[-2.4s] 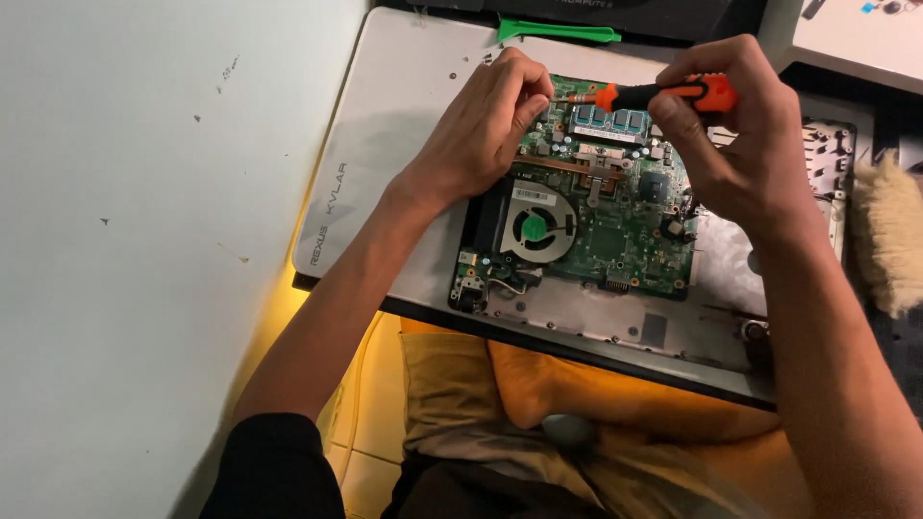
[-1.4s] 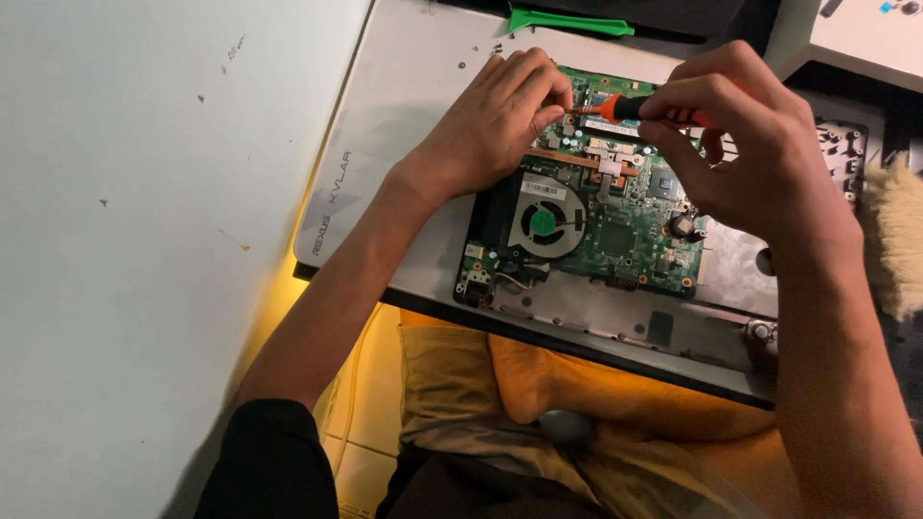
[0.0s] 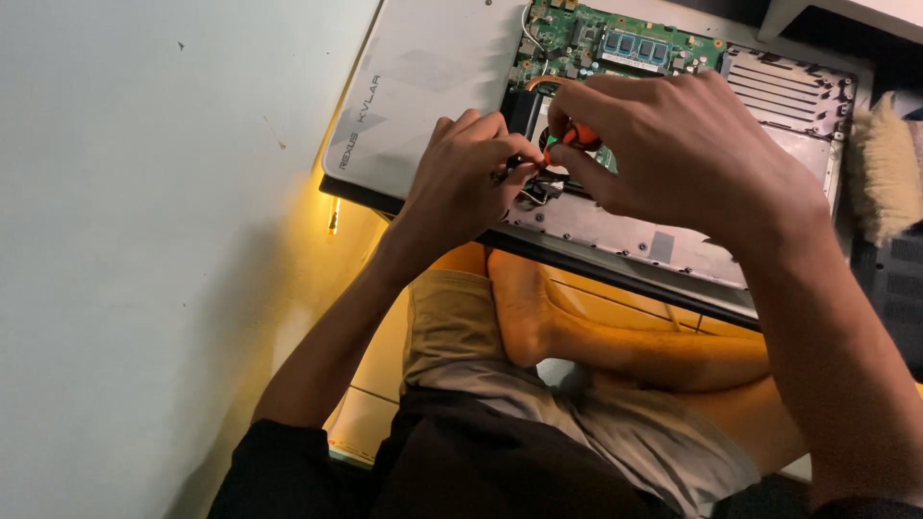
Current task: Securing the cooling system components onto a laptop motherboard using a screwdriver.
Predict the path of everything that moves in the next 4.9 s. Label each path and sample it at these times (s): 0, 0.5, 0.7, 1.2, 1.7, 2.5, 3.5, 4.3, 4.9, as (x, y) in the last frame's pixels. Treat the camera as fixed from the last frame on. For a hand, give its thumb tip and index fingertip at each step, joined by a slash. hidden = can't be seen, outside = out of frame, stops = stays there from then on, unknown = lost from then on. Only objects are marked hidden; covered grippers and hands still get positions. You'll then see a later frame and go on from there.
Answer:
orange and black screwdriver: (571, 141) (555, 123) (564, 124) (557, 126) (550, 112) stops
left hand: (531, 172)/(537, 160) (507, 145)/(522, 146) (511, 138)/(531, 138) (518, 144)/(541, 130) (537, 147)/(548, 128) (533, 143)/(552, 139) (546, 160)/(551, 153) (554, 155)/(546, 141) (553, 159)/(552, 138)
right hand: (556, 155)/(573, 128) (525, 140)/(560, 118) (529, 136)/(579, 118) (503, 111)/(610, 119) (514, 114)/(568, 92) (521, 125)/(576, 91) (502, 107)/(590, 122) unknown

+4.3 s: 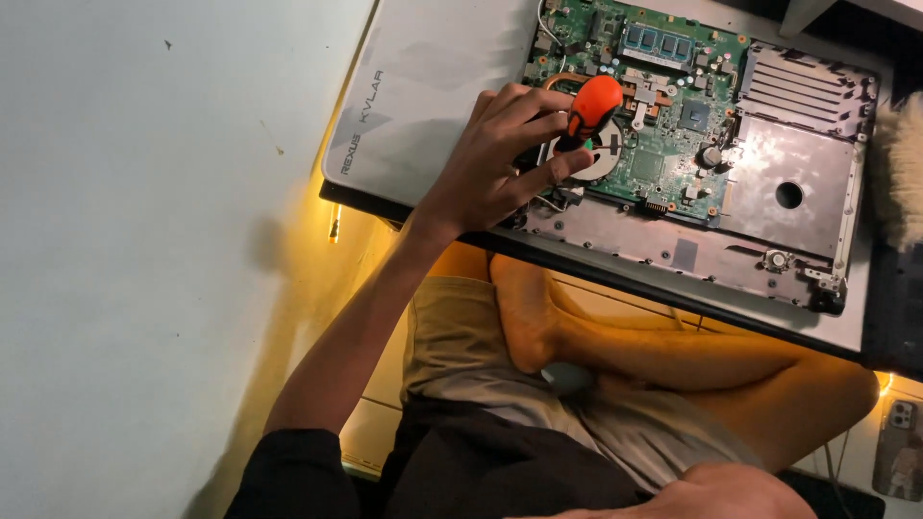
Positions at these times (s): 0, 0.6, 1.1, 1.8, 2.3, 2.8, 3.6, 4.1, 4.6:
left hand: (583, 160)/(571, 144) (581, 165)/(577, 141) (586, 168)/(583, 139) (583, 184)/(581, 150) (577, 171)/(583, 148) (583, 179)/(584, 142) (543, 149)/(579, 117) (527, 124)/(566, 134) (527, 117)/(549, 103)

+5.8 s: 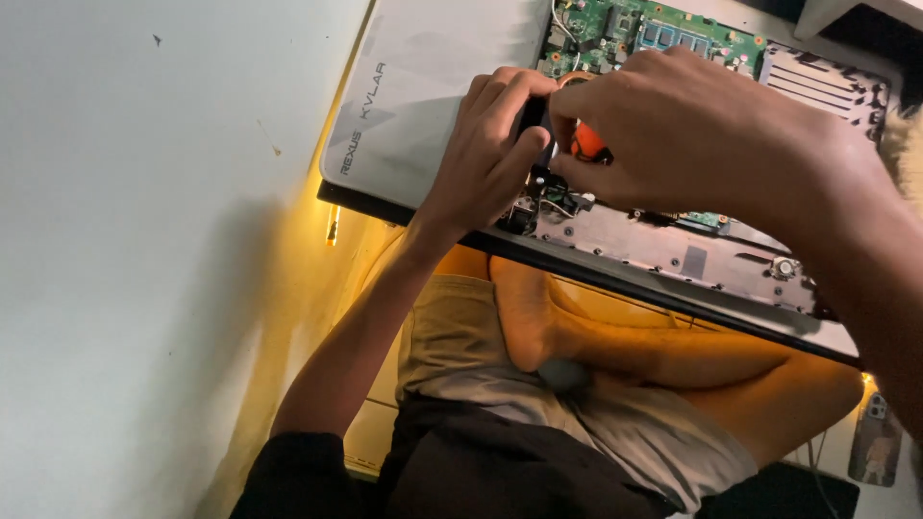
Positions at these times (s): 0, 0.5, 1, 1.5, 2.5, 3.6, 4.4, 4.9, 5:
orange and black screwdriver: (587, 143) (659, 91) (720, 96) (721, 99) (746, 103) (627, 138) (625, 143) (597, 104) (606, 103)
left hand: (541, 121)/(554, 102) (565, 130)/(565, 108) (568, 182)/(583, 120) (550, 191)/(580, 95) (563, 191)/(585, 112) (567, 170)/(578, 124) (564, 169)/(580, 119) (575, 168)/(583, 113) (589, 171)/(592, 111)
right hand: (550, 155)/(589, 152) (626, 107)/(640, 101) (715, 76)/(718, 83) (713, 82)/(716, 86) (744, 92)/(752, 95) (603, 141)/(626, 132) (596, 149)/(617, 138) (577, 118)/(598, 108) (582, 114)/(599, 97)

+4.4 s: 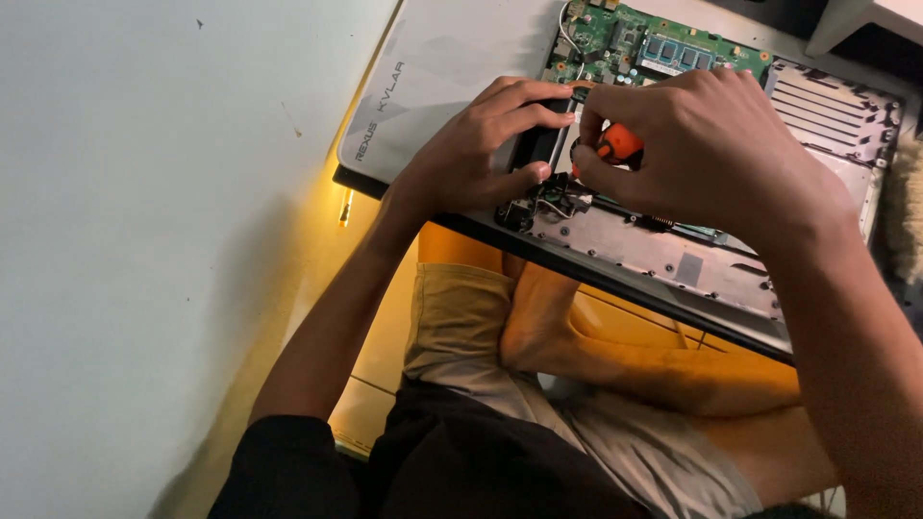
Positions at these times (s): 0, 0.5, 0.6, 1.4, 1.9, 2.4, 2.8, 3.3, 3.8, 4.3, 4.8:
orange and black screwdriver: (611, 147) (588, 110) (597, 109) (616, 159) (622, 146) (586, 150) (578, 148) (587, 119) (577, 130) (589, 111) (596, 126)
left hand: (552, 168)/(572, 123) (563, 168)/(576, 117) (573, 170)/(583, 116) (568, 170)/(580, 117) (568, 168)/(576, 117) (563, 173)/(570, 123) (563, 178)/(563, 124) (553, 179)/(568, 121) (570, 191)/(571, 151) (548, 167)/(585, 146) (563, 166)/(569, 164)
right hand: (584, 151)/(606, 143) (568, 121)/(590, 113) (572, 118)/(591, 103) (594, 154)/(618, 148) (593, 155)/(610, 140) (574, 127)/(660, 147) (564, 173)/(581, 146) (557, 127)/(608, 109) (571, 136)/(586, 128) (551, 141)/(624, 122) (585, 151)/(600, 128)

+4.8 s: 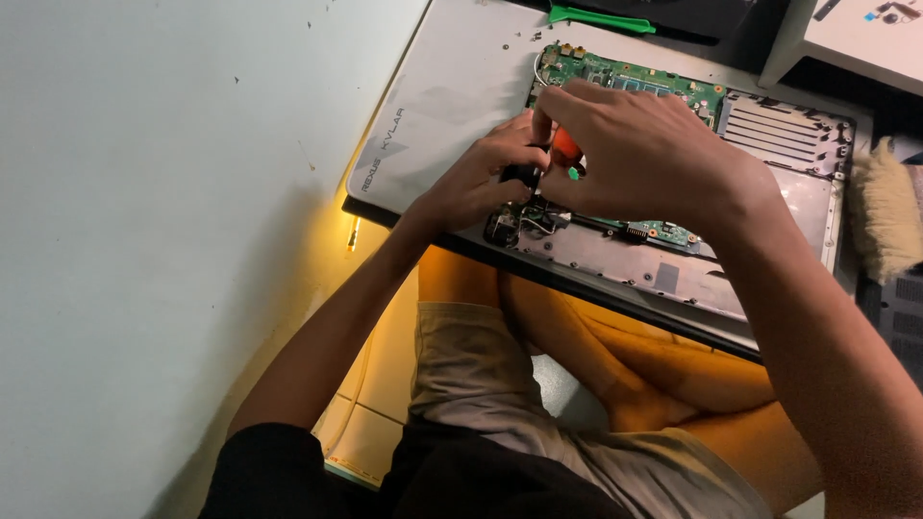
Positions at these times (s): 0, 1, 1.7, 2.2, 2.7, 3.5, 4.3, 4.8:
orange and black screwdriver: (562, 150) hidden (575, 123) (582, 139) (579, 141) (578, 141) (567, 142) (576, 138)
left hand: (538, 186)/(545, 186) (531, 181)/(573, 165) (538, 187)/(563, 178) (543, 192)/(556, 182) (537, 191)/(554, 184) (538, 192)/(552, 184) (542, 183)/(550, 179) (544, 186)/(552, 175)
right hand: (554, 171)/(567, 152) (536, 138)/(541, 118) (570, 138)/(578, 112) (572, 149)/(585, 126) (569, 154)/(578, 134) (569, 144)/(584, 131) (532, 155)/(567, 139) (554, 138)/(576, 131)

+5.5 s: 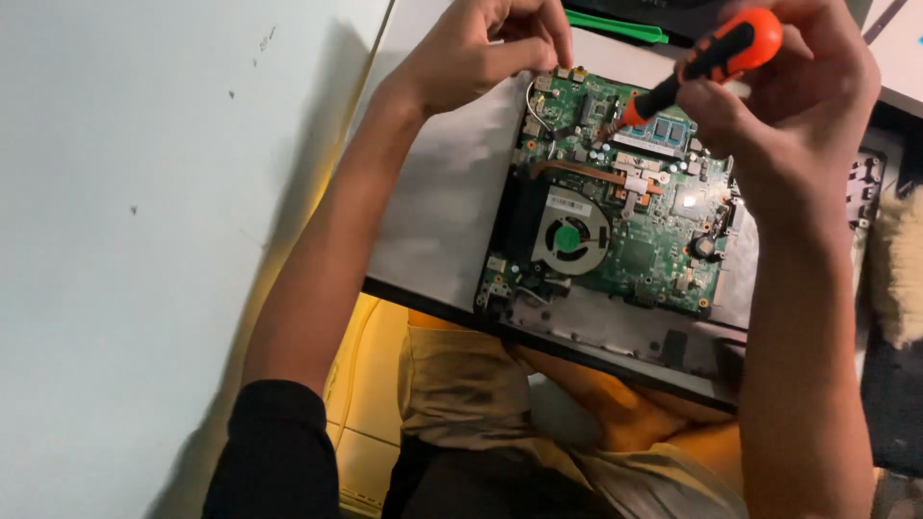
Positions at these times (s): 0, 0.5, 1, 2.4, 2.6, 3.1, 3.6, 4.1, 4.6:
orange and black screwdriver: (684, 76) (669, 118) (624, 150) (556, 139) (552, 118) (534, 135) (550, 119) (543, 114) (561, 117)
left hand: (553, 57)/(561, 68) (559, 104)/(550, 110) (550, 112)/(542, 114) (545, 91)/(536, 98) (538, 87)/(534, 98) (557, 170)/(549, 132) (555, 164)/(559, 129) (568, 171)/(572, 145) (560, 170)/(558, 155)
right hand: (687, 81)/(733, 28) (676, 125)/(724, 69) (628, 172)/(690, 110) (531, 146)/(587, 134) (520, 105)/(593, 110) (512, 86)/(586, 96) (492, 118)/(562, 93) (499, 104)/(588, 112) (507, 124)/(587, 103)

